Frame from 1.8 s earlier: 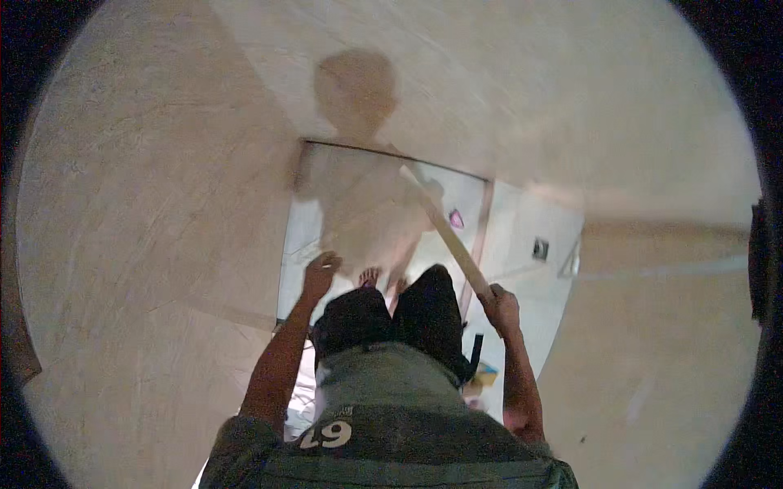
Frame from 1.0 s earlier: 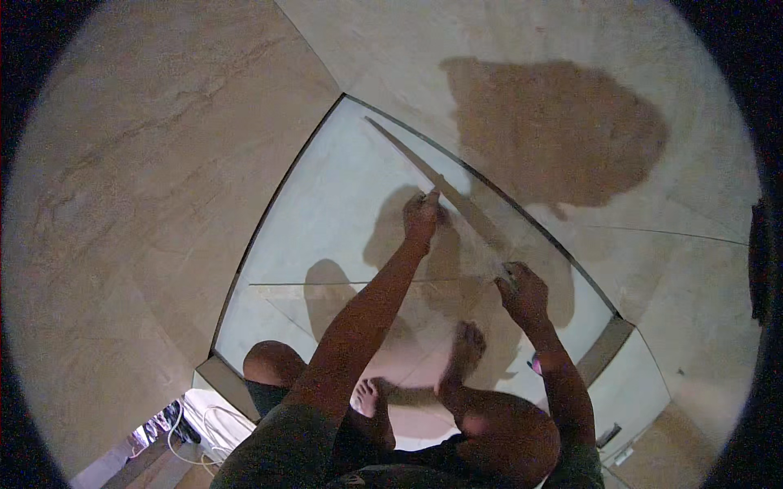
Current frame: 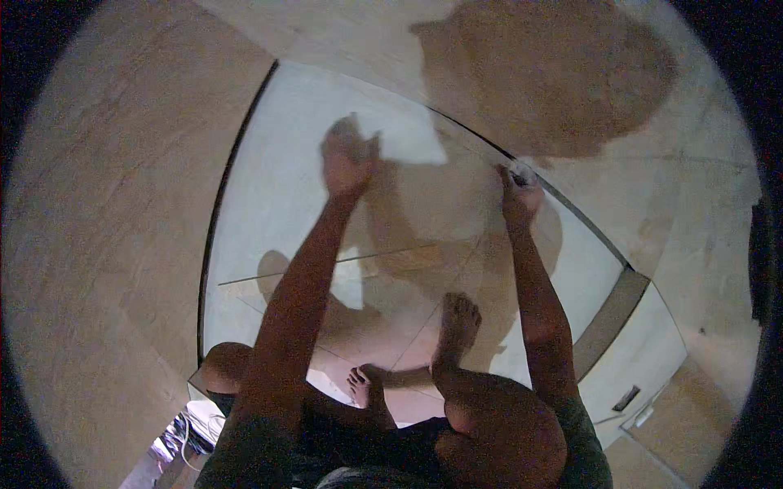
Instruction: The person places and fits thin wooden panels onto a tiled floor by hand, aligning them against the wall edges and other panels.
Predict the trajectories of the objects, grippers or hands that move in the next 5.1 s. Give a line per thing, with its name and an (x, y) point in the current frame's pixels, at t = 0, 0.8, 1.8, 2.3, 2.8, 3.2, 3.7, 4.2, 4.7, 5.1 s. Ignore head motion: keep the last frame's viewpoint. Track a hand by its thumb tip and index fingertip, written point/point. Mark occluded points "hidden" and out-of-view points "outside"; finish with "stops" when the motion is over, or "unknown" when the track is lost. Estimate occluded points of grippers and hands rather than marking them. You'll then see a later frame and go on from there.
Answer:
long beige tile strip: (414, 103) (418, 113) (415, 110) (432, 107) (423, 104) (425, 107) (432, 107) (430, 107) (416, 104) (415, 106)
left hand: (377, 139)/(348, 118) (357, 95)/(356, 87) (399, 112)/(397, 104) (419, 100)/(406, 101) (404, 97)/(388, 87) (408, 96)/(407, 91) (425, 107)/(387, 94) (413, 104)/(396, 91) (415, 110)/(398, 94) (421, 113)/(403, 95)
right hand: (499, 170)/(507, 169) (502, 163)/(506, 168) (509, 174)/(513, 173) (525, 181)/(527, 165) (518, 178)/(515, 165) (520, 175)/(528, 170) (519, 177)/(523, 164) (514, 173)/(521, 167) (508, 167)/(510, 165) (509, 166)/(507, 168)

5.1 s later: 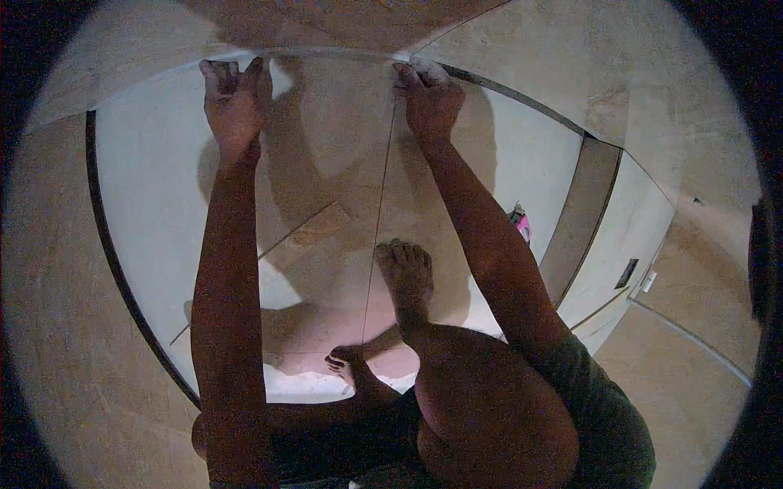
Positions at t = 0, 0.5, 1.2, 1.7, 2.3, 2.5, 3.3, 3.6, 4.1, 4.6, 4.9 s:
long beige tile strip: (247, 54) (249, 54) (265, 57) (268, 46) (258, 56) (242, 70) (240, 58) (243, 56) (240, 60) (262, 56) (262, 67)
left hand: (254, 58)/(231, 50) (260, 62)/(227, 57) (261, 89)/(243, 70) (295, 66)/(221, 51) (275, 81)/(202, 78) (272, 105)/(204, 99) (265, 106)/(217, 93) (265, 108)/(219, 93) (266, 112)/(215, 98) (269, 110)/(236, 91) (282, 106)/(243, 90)
right hand: (402, 67)/(402, 70) (407, 67)/(412, 69) (403, 72)/(403, 79) (424, 73)/(430, 70) (415, 82)/(419, 76) (404, 99)/(409, 86) (409, 98)/(412, 96) (418, 92)/(415, 95) (409, 96)/(410, 97) (429, 100)/(436, 94) (420, 109)/(425, 96)

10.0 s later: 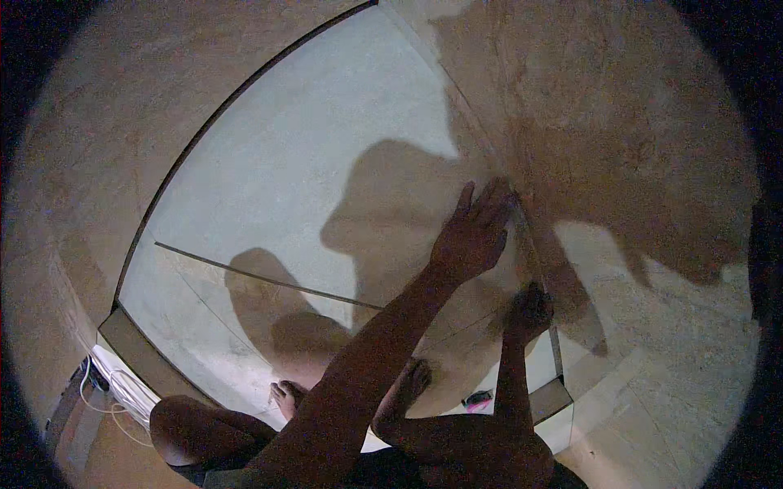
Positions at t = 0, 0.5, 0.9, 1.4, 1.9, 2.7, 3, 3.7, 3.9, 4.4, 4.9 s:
long beige tile strip: (497, 169) (504, 169) (508, 176) (527, 205) (531, 223) (475, 291) (455, 316) (424, 303) (430, 306) (425, 308) (422, 330)
long beige tile strip with patterned back: hidden hidden hidden hidden (463, 488) (463, 488) (463, 488) (452, 476) (451, 476) outside outside
left hand: (503, 232)/(511, 196) (512, 235)/(519, 202) (513, 237)/(521, 203) (514, 230)/(519, 193) (502, 225)/(526, 205) (457, 236)/(466, 223) (437, 257)/(447, 243) (421, 306)/(430, 285) (421, 312)/(435, 287) (417, 321)/(427, 291) (416, 348)/(424, 312)
right hand: (528, 292)/(536, 284) (530, 294)/(535, 285) (536, 290)/(535, 289) (540, 282)/(538, 283) (539, 295)/(537, 287) (474, 359)/(480, 351) (472, 378)/(483, 370) (439, 466)/(430, 474) (441, 467)/(433, 468) outside/(483, 482) outside

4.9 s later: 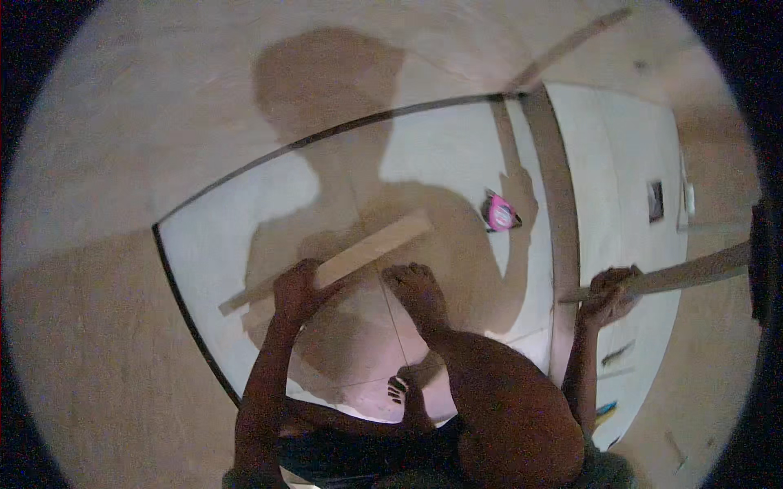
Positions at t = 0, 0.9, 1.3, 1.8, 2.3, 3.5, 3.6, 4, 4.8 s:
long beige tile strip: (328, 271) (319, 300) (316, 289) (327, 247) (339, 208) (331, 209) stops
long beige tile strip with patterned back: (679, 276) (325, 202) (324, 209) (336, 206) (342, 196) hidden hidden hidden hidden
left hand: (339, 283)/(315, 265) (333, 309)/(316, 287) (329, 299)/(315, 275) (334, 259)/(318, 237) (353, 217)/(337, 193) (329, 224)/(315, 203) (328, 226)/(315, 205) (327, 226)/(317, 206) (329, 222)/(320, 199)
right hand: (618, 282)/(632, 268) (372, 209)/(369, 178) (371, 211)/(362, 181) (440, 198)/(436, 166) (448, 180)/(439, 150) (452, 160)/(445, 155) (451, 158)/(446, 153) (454, 174)/(444, 152) (453, 176)/(444, 155)

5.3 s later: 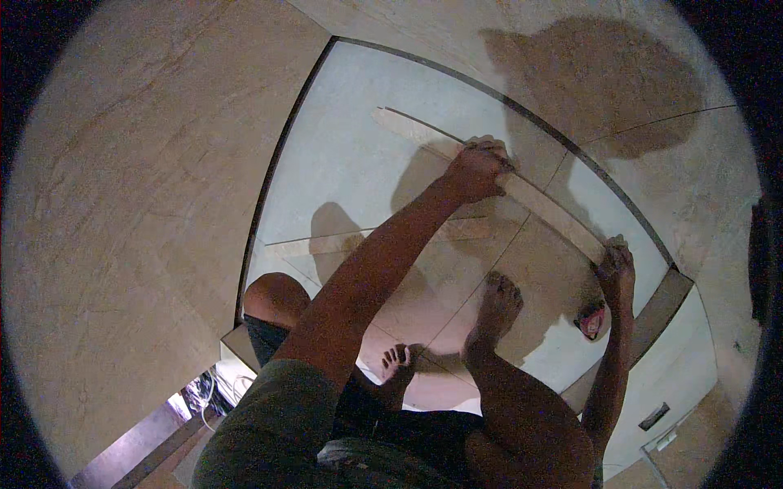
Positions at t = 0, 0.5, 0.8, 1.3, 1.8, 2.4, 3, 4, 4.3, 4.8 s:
long beige tile strip: (511, 183) (511, 185) (512, 186) (514, 183) (514, 185) (516, 183) (517, 191) (523, 177) stops
left hand: (501, 194)/(508, 173) (501, 187)/(510, 169) (502, 194)/(511, 171) (519, 204)/(528, 183) (519, 206)/(531, 181) (518, 206)/(533, 180) (522, 207)/(530, 172) (366, 157)/(348, 142) stops
right hand: (600, 266)/(610, 244) (599, 263)/(611, 244) (599, 265)/(610, 243) (600, 266)/(612, 243) (598, 266)/(610, 246) (601, 265)/(611, 243) (603, 263)/(611, 243) (600, 269)/(611, 253) (600, 269)/(609, 260) (599, 269)/(609, 254)

